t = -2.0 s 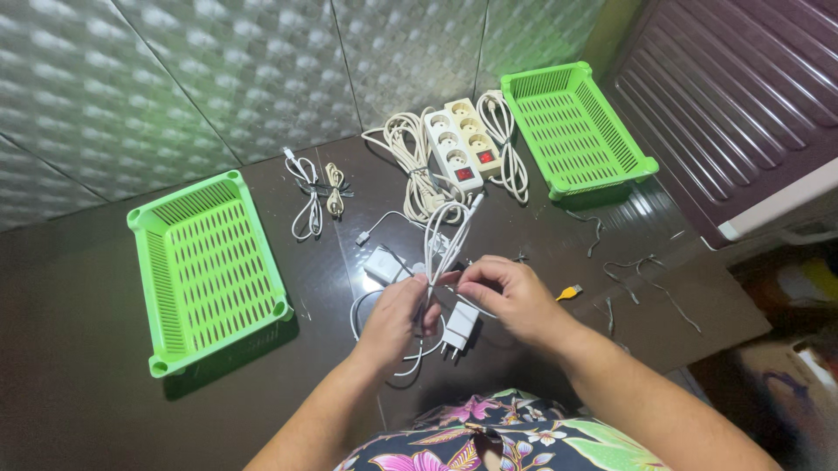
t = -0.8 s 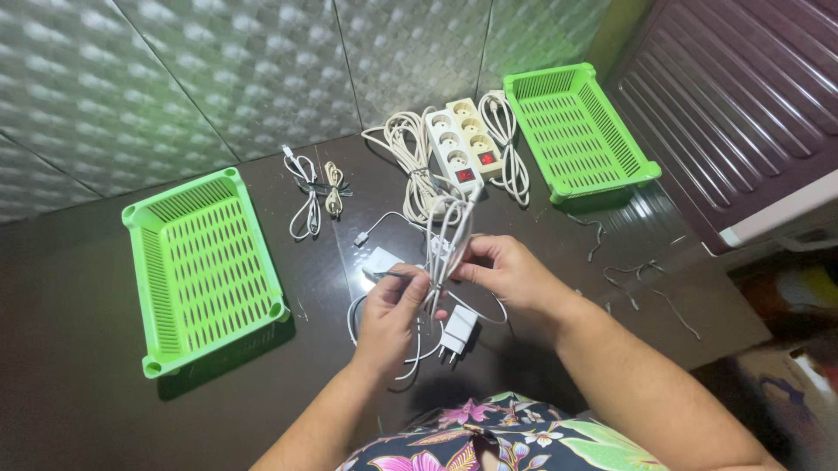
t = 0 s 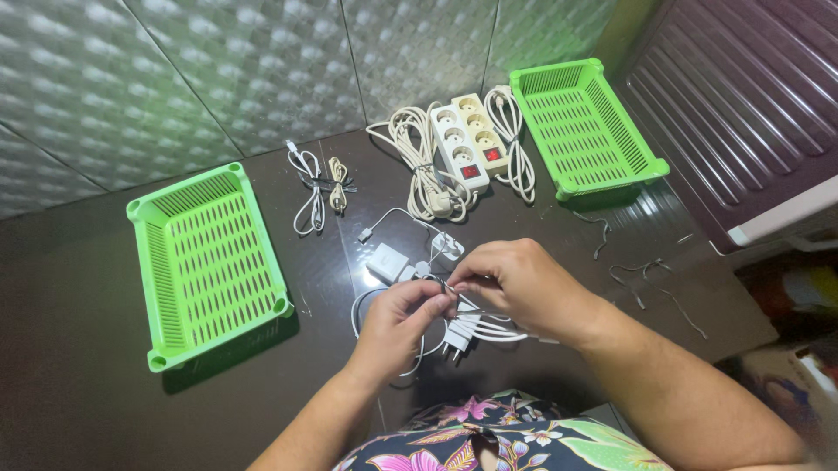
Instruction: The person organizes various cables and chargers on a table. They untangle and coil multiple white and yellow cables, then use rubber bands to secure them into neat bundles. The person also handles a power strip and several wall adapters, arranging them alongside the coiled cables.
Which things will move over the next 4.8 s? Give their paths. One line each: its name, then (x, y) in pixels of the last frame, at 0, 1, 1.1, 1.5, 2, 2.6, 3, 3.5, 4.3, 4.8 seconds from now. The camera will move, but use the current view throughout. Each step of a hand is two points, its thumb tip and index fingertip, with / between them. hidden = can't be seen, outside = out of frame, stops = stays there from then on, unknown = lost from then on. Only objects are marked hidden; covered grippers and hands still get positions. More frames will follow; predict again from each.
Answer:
white charging cable: (458, 315) (464, 326) (465, 327) (456, 325) (449, 304) (441, 300) (434, 277) (432, 281) (294, 179) (294, 182)
dark gray string tie: (445, 285) (451, 304) (451, 305) (446, 308) (447, 284) (442, 286) (436, 275) (425, 288) (296, 185) hidden
left hand: (445, 301)/(451, 302) (448, 304)/(448, 303) (450, 308)/(448, 305) (442, 313)/(434, 304) (436, 303)/(436, 299) (431, 289)/(427, 280) (412, 266)/(402, 266) (440, 297)/(426, 250) (303, 195)/(274, 172) (323, 194)/(273, 177)
right hand: (456, 293)/(454, 282) (459, 307)/(459, 296) (460, 308)/(465, 298) (455, 319)/(453, 293) (454, 285)/(443, 280) (454, 287)/(450, 284) (454, 282)/(454, 283) (449, 278)/(452, 269) (461, 286)/(448, 283) (491, 299)/(481, 294)

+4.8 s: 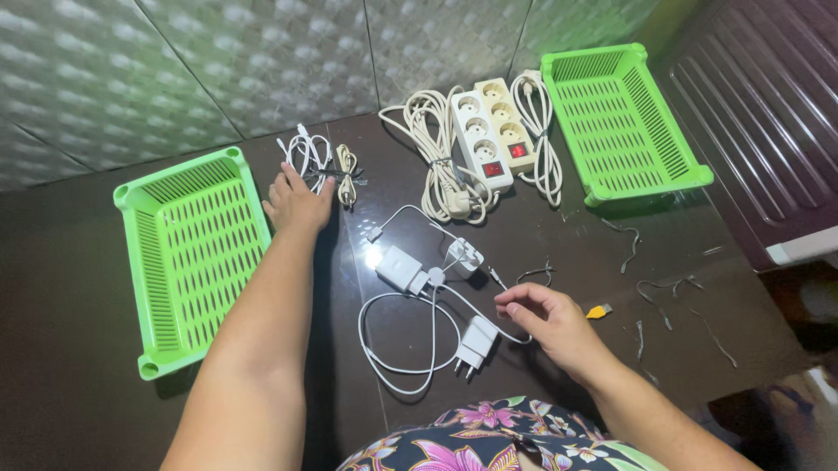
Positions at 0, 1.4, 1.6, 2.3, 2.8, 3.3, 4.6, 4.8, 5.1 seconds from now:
white charging cable: (304, 167) (324, 206) stops
white charging cable: (412, 334) (522, 270) (552, 278) (465, 305) (470, 297) (485, 304) (445, 300) (431, 301) (492, 287)
left hand: (333, 181)/(281, 159) (308, 305)/(304, 308) (292, 301)/(291, 305) (200, 273)/(223, 268) (275, 258)/(286, 217) (390, 225)/(403, 207) (366, 236)/(421, 254) (388, 243)/(418, 275) (481, 295)/(490, 308)
right hand: (510, 308)/(499, 302) (792, 215)/(772, 217) outside (656, 216)/(649, 211) (609, 222)/(611, 210) (464, 268)/(424, 255) (447, 317)/(427, 304) (460, 297)/(449, 255) (480, 303)/(450, 284)

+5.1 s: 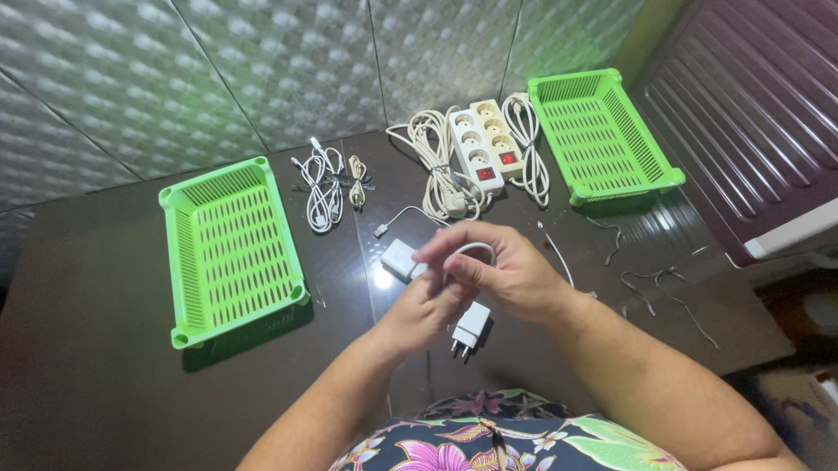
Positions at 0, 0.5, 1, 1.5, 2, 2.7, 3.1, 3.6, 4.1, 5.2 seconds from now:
white charging cable: (465, 255) (489, 253) (482, 254) (479, 262) (394, 299) (447, 253) (442, 247) (447, 246) (444, 253) (448, 256)
left hand: (463, 274)/(472, 287) (470, 284)/(485, 295) (467, 274)/(484, 285) (464, 269)/(477, 293) (360, 219)/(374, 239) (427, 281)/(436, 287) (441, 259)/(450, 254) (441, 253)/(439, 241) (439, 246)/(439, 252) (433, 280)/(441, 298)
right hand: (452, 266)/(429, 255) (496, 223)/(477, 262) (505, 176)/(486, 221) (498, 178)/(474, 225) (427, 325)/(426, 326) (459, 232)/(464, 216) (456, 200)/(442, 191) (450, 184)/(437, 187) (451, 168)/(431, 163) (455, 254)/(466, 231)

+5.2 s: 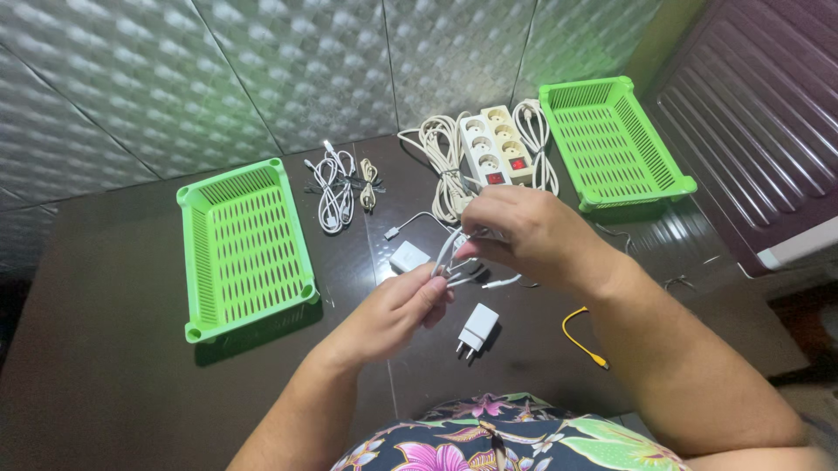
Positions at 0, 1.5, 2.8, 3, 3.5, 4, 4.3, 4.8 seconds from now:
white charging cable: (453, 256) (441, 235) (458, 256) (457, 260) (473, 279) (464, 269) (471, 285) (466, 305)
left hand: (438, 280)/(445, 299) (437, 251)/(445, 258) (450, 273)/(467, 291) (453, 286)/(475, 287) (465, 314)/(481, 323) (465, 304)/(473, 310) (469, 317)/(477, 325) (466, 316)/(472, 330)
right hand: (460, 254)/(471, 232) (459, 219)/(445, 193) (453, 237)/(445, 202) (459, 244)/(443, 220) (494, 247)/(469, 236) (481, 221)/(465, 208) (483, 227)/(469, 217) (474, 231)/(464, 252)

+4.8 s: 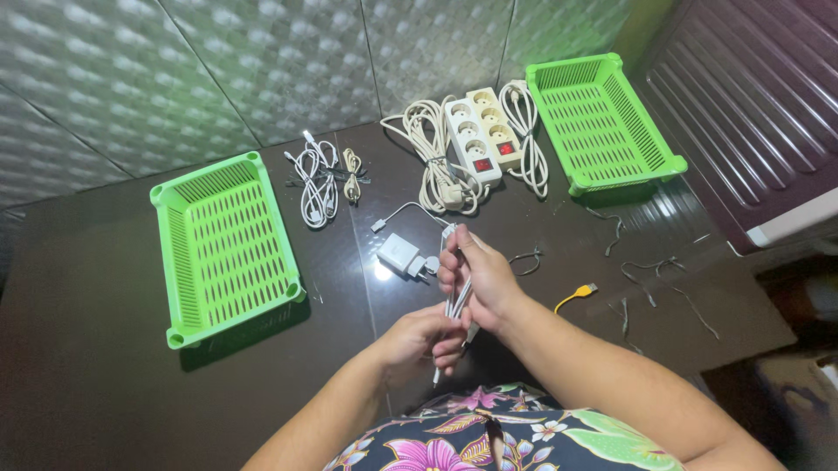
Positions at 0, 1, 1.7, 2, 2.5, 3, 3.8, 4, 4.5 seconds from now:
white charging cable: (457, 301) (436, 274) (441, 270) (438, 274) (441, 270) (437, 266) (456, 284) (457, 283) (444, 282)
dark gray string tie: (618, 225) (596, 212) (547, 229) (505, 230) (426, 284) (417, 277) (426, 286) (426, 287) (414, 282)
left hand: (457, 312)/(464, 326) (431, 287)/(437, 297) (436, 285)/(445, 296) (436, 291)/(445, 300) (431, 283)/(447, 298) (415, 271)/(444, 283) (435, 289)/(468, 293) (436, 290)/(466, 278) (421, 280)/(437, 273)
right hand: (463, 225)/(453, 246) (598, 224)/(603, 219) (543, 245)/(554, 237) (514, 243)/(514, 238) (445, 293)/(441, 284) (458, 286)/(455, 283) (467, 279)/(473, 281) (470, 276)/(476, 272) (472, 272)/(472, 272)

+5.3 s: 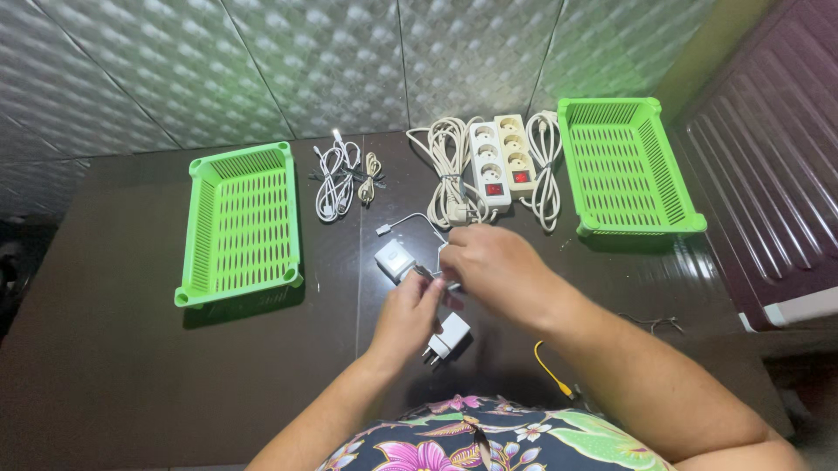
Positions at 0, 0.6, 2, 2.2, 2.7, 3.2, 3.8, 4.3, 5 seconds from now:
white charging cable: (441, 288) (449, 273) (461, 319) (459, 327) (456, 329) (444, 324) (454, 311) stops
dark gray string tie: (429, 276) (437, 281) (453, 285) (443, 295) (445, 304) (444, 307) (452, 294) (461, 303) (458, 302)
left hand: (440, 280)/(443, 286) (429, 274)/(439, 280) (448, 303)/(445, 297) (449, 310)/(447, 305) (444, 310)/(438, 306) (437, 314)/(430, 307) (450, 322)/(439, 317) (450, 321)/(451, 309) (452, 319)/(456, 306)
right hand: (454, 280)/(457, 275) (464, 283)/(457, 283) (458, 295)/(465, 281) (450, 302)/(445, 286) (455, 309)/(458, 301) (455, 323)/(453, 313) (463, 304)/(453, 293) (466, 314)/(459, 304) (465, 308)/(456, 301)

